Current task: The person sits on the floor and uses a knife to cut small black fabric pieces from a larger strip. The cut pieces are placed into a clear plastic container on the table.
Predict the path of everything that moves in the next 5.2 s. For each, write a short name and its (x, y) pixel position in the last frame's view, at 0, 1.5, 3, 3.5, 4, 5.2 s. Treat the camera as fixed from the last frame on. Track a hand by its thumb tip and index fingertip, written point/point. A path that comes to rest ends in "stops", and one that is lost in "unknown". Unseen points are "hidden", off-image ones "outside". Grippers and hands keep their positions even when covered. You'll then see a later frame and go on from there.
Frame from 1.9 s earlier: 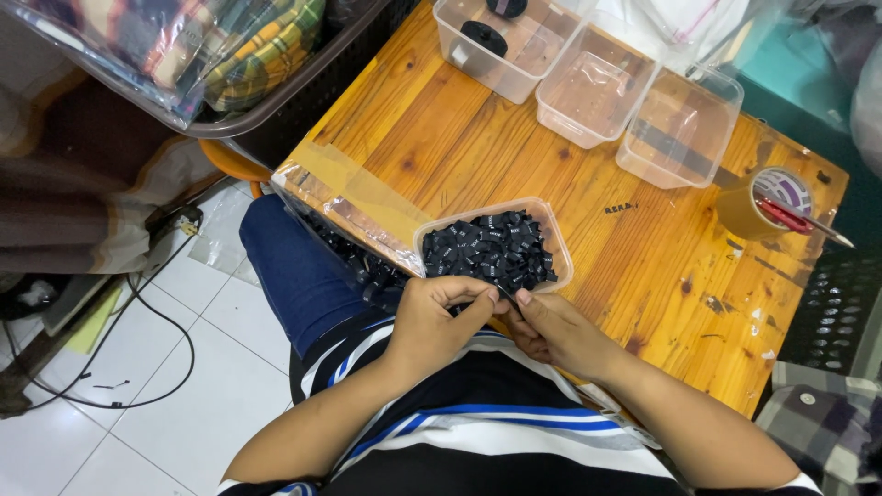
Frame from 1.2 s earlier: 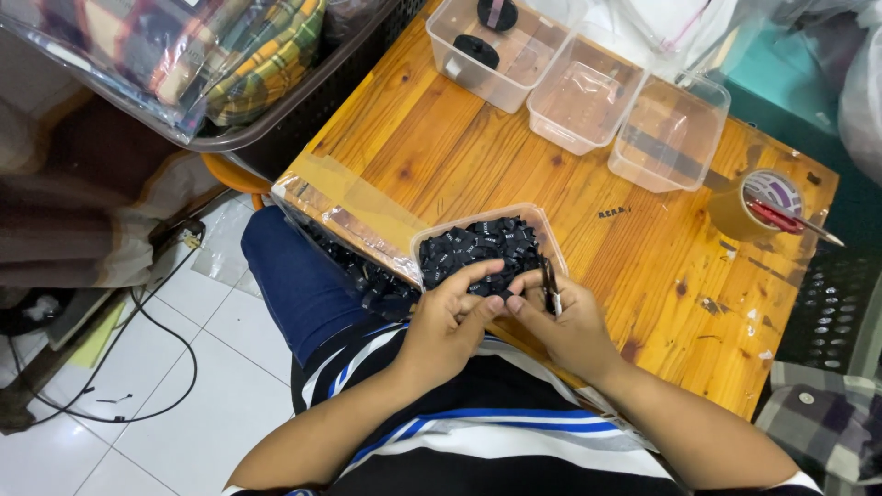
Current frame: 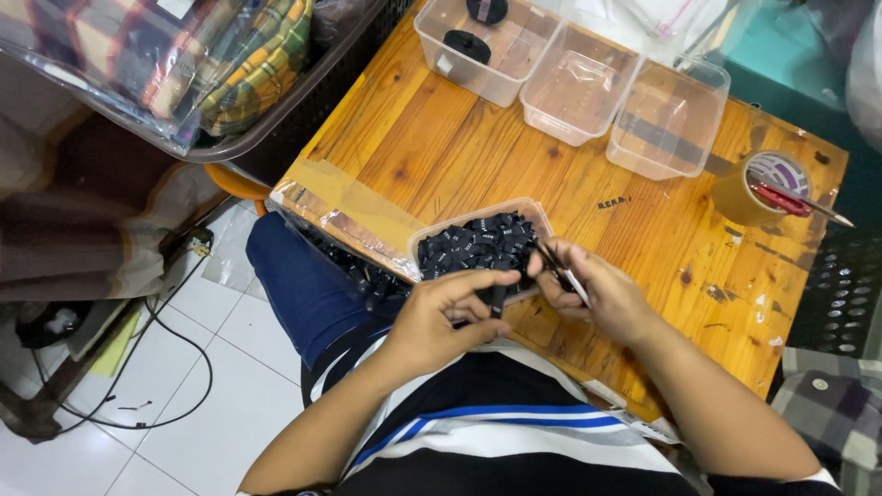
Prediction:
black fabric label strip: (496, 300) (513, 310) (499, 313) (513, 319) (519, 317) (511, 308)
small black thread snips: (562, 273) (527, 295) (544, 280) (558, 299) (565, 277) (525, 296)
left hand: (505, 331)/(509, 277) (519, 337)/(521, 280) (512, 330)/(475, 237) (522, 336)/(497, 240) (527, 346)/(527, 307) (519, 332)/(518, 287)
right hand: (570, 248)/(530, 271) (532, 269)/(561, 312) (535, 272)/(526, 258) (513, 312)/(512, 311) (517, 281)/(519, 286) (530, 273)/(566, 322)

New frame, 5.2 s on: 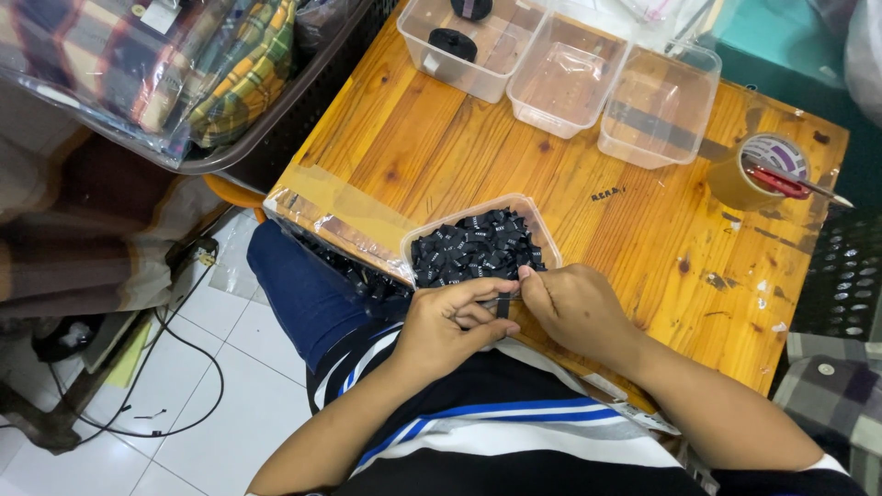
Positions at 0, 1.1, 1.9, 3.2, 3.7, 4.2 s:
small black thread snips: (517, 292) (545, 290) (548, 292) (517, 291) (518, 294) (541, 321)
left hand: (512, 329)/(509, 283) (513, 335)/(494, 248) (512, 328)/(485, 245) (511, 327)/(508, 281) (513, 330)/(511, 284) (506, 324)/(503, 267)
right hand: (520, 269)/(559, 317) (518, 273)/(517, 270) (501, 300)/(498, 304) (521, 272)/(562, 316) (520, 275)/(561, 319) (502, 321)/(510, 295)

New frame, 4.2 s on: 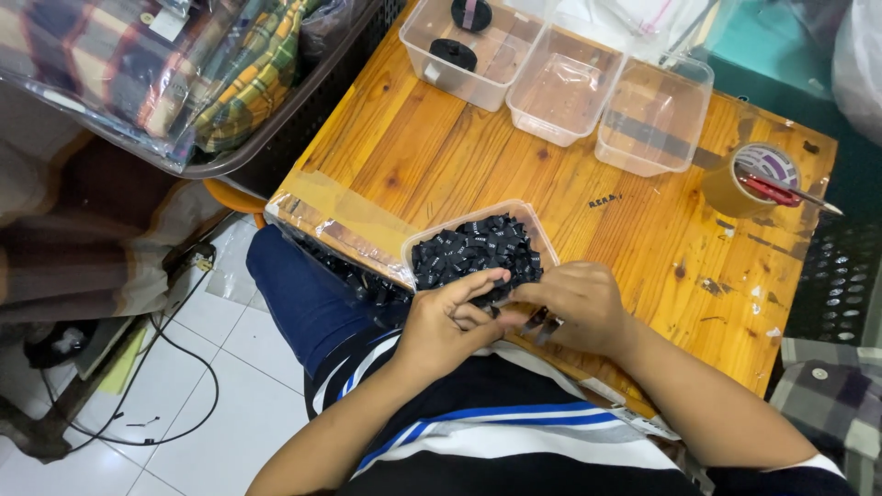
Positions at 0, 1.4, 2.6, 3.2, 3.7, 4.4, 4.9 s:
small black thread snips: (542, 322) (562, 280) (517, 296) (520, 291) (537, 315) (537, 289) (549, 297)
left hand: (507, 325)/(503, 269) (517, 336)/(502, 266) (512, 328)/(509, 287) (513, 331)/(509, 280) (515, 333)/(506, 273) (511, 332)/(477, 241) (509, 329)/(484, 248)
right hand: (503, 322)/(511, 297) (516, 286)/(516, 288) (520, 272)/(561, 314) (531, 271)/(564, 312) (508, 286)/(507, 284) (514, 271)/(515, 267) (502, 306)/(501, 312)

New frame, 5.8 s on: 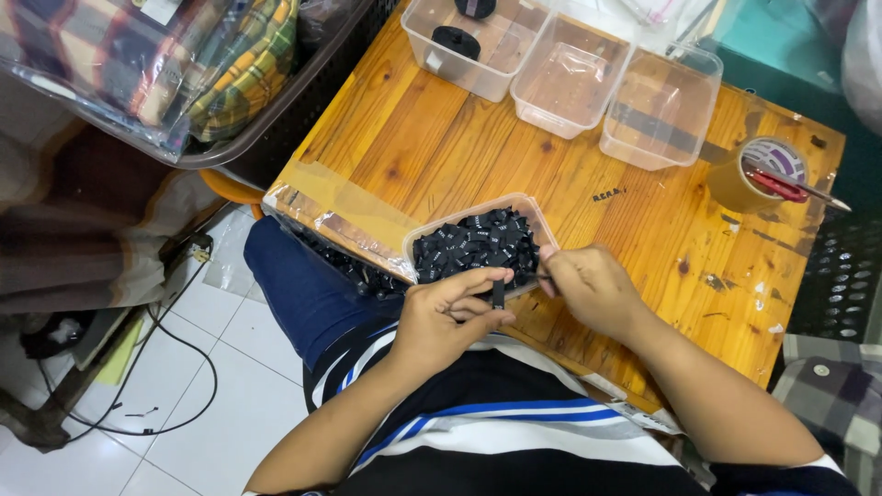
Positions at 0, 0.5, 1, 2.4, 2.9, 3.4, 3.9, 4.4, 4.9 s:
black fabric label strip: (498, 293) (506, 303) (508, 306) (504, 313) (500, 304) (512, 303) (503, 304) (497, 297) (506, 303)
small black thread snips: (537, 277) (521, 290) (520, 294) (546, 294) (551, 279) (562, 277) (564, 276) (522, 287) (520, 292)
left hand: (511, 318)/(506, 272) (519, 327)/(517, 281) (517, 328)/(517, 283) (515, 333)/(498, 245) (507, 323)/(472, 235) (516, 335)/(507, 277) (517, 328)/(513, 282) (506, 319)/(501, 274) (516, 325)/(513, 280)
right hand: (539, 259)/(545, 301) (523, 270)/(566, 311) (520, 273)/(566, 311) (519, 275)/(516, 271) (513, 284)/(510, 275) (512, 280)/(512, 280) (582, 238)/(530, 285) (529, 272)/(571, 310) (523, 274)/(557, 317)

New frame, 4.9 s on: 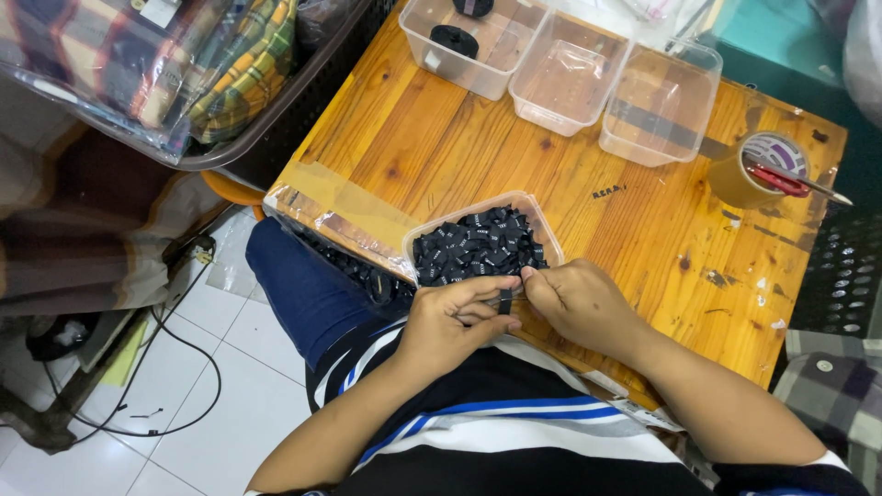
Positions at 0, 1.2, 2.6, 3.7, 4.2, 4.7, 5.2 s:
small black thread snips: (520, 289) (536, 312) (557, 270) (519, 293) (517, 294) (559, 287) (541, 298)
left hand: (516, 322)/(513, 277) (511, 326)/(505, 266) (521, 336)/(517, 289) (513, 326)/(512, 284) (511, 325)/(512, 284) (514, 326)/(510, 268) (512, 332)/(504, 252)
right hand: (523, 272)/(557, 314) (510, 284)/(505, 284) (513, 268)/(506, 268) (522, 274)/(563, 312) (518, 275)/(554, 315) (521, 324)/(531, 285) (514, 279)/(512, 278)

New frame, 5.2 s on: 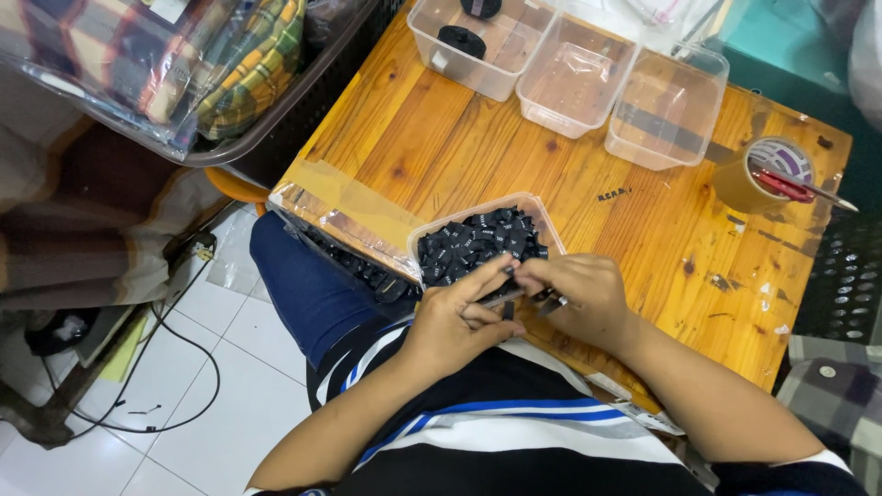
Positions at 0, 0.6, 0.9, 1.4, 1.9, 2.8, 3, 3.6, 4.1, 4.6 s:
black fabric label strip: (507, 310) (505, 305) (518, 294) (516, 305) (507, 298) (509, 301) (509, 301) (509, 304) (504, 308) (502, 309)
small black thread snips: (547, 299) (552, 294) (573, 276) (568, 265) (529, 286) (524, 291) (524, 291) (523, 293) (557, 277) (554, 296)
left hand: (518, 332)/(510, 253) (510, 321)/(468, 220) (517, 324)/(508, 267) (523, 339)/(528, 289) (517, 328)/(518, 271) (516, 330)/(516, 273) (516, 330)/(519, 273) (516, 332)/(519, 271) (521, 334)/(521, 267) (518, 328)/(506, 245)
right hand: (520, 279)/(518, 278) (511, 310)/(510, 294) (525, 270)/(520, 271) (528, 259)/(518, 262) (536, 273)/(559, 306) (530, 268)/(557, 310) (530, 268)/(559, 310) (528, 270)/(558, 311) (556, 281)/(541, 288) (524, 277)/(521, 273)

